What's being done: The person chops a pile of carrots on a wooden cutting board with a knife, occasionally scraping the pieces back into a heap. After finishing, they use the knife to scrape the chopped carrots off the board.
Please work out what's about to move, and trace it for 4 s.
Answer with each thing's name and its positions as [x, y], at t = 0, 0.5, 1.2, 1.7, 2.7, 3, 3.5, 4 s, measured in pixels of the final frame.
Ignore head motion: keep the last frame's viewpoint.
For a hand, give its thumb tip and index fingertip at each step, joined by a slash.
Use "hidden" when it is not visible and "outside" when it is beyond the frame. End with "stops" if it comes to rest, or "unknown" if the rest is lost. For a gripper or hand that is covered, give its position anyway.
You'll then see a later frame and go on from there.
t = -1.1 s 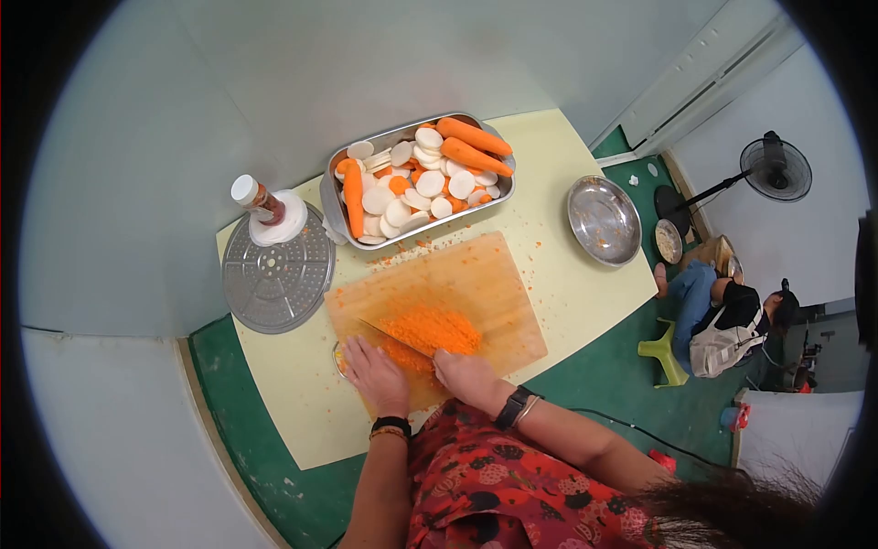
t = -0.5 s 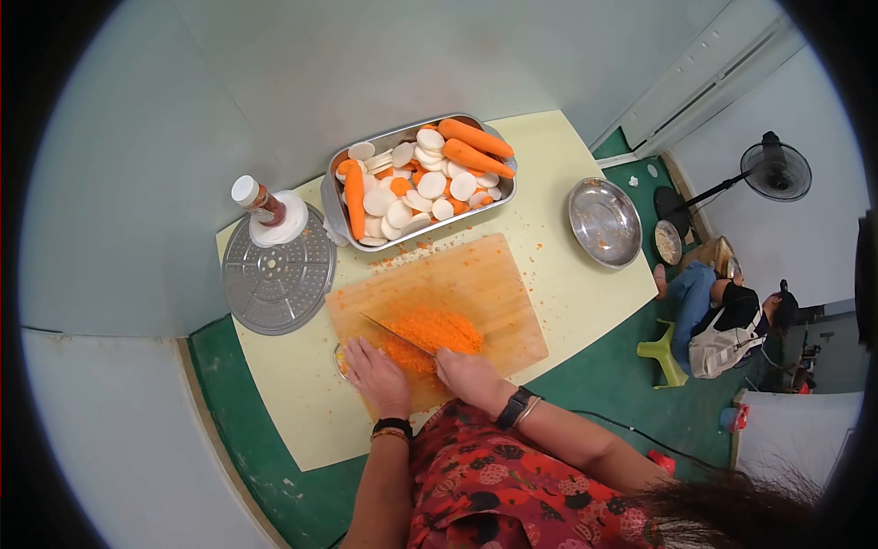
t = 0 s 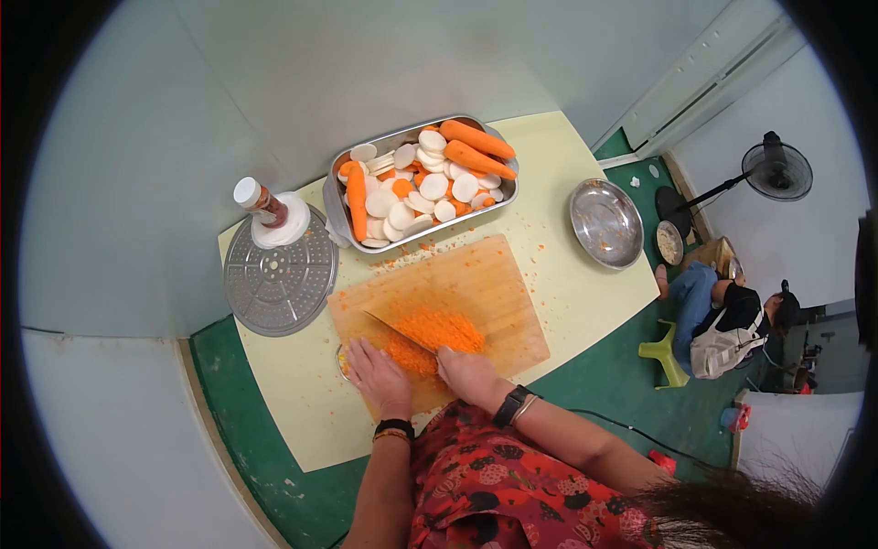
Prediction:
kitchen knife: [406, 335] [398, 340] [433, 385] [421, 361] [414, 336] [413, 335] [418, 334] [417, 323]
right hand: [440, 362]/[447, 361] [435, 366]/[444, 365] [485, 399]/[489, 394] [464, 368]/[471, 363] [448, 372]/[455, 367] [447, 369]/[453, 364] [450, 368]/[456, 363] [445, 362]/[454, 358]

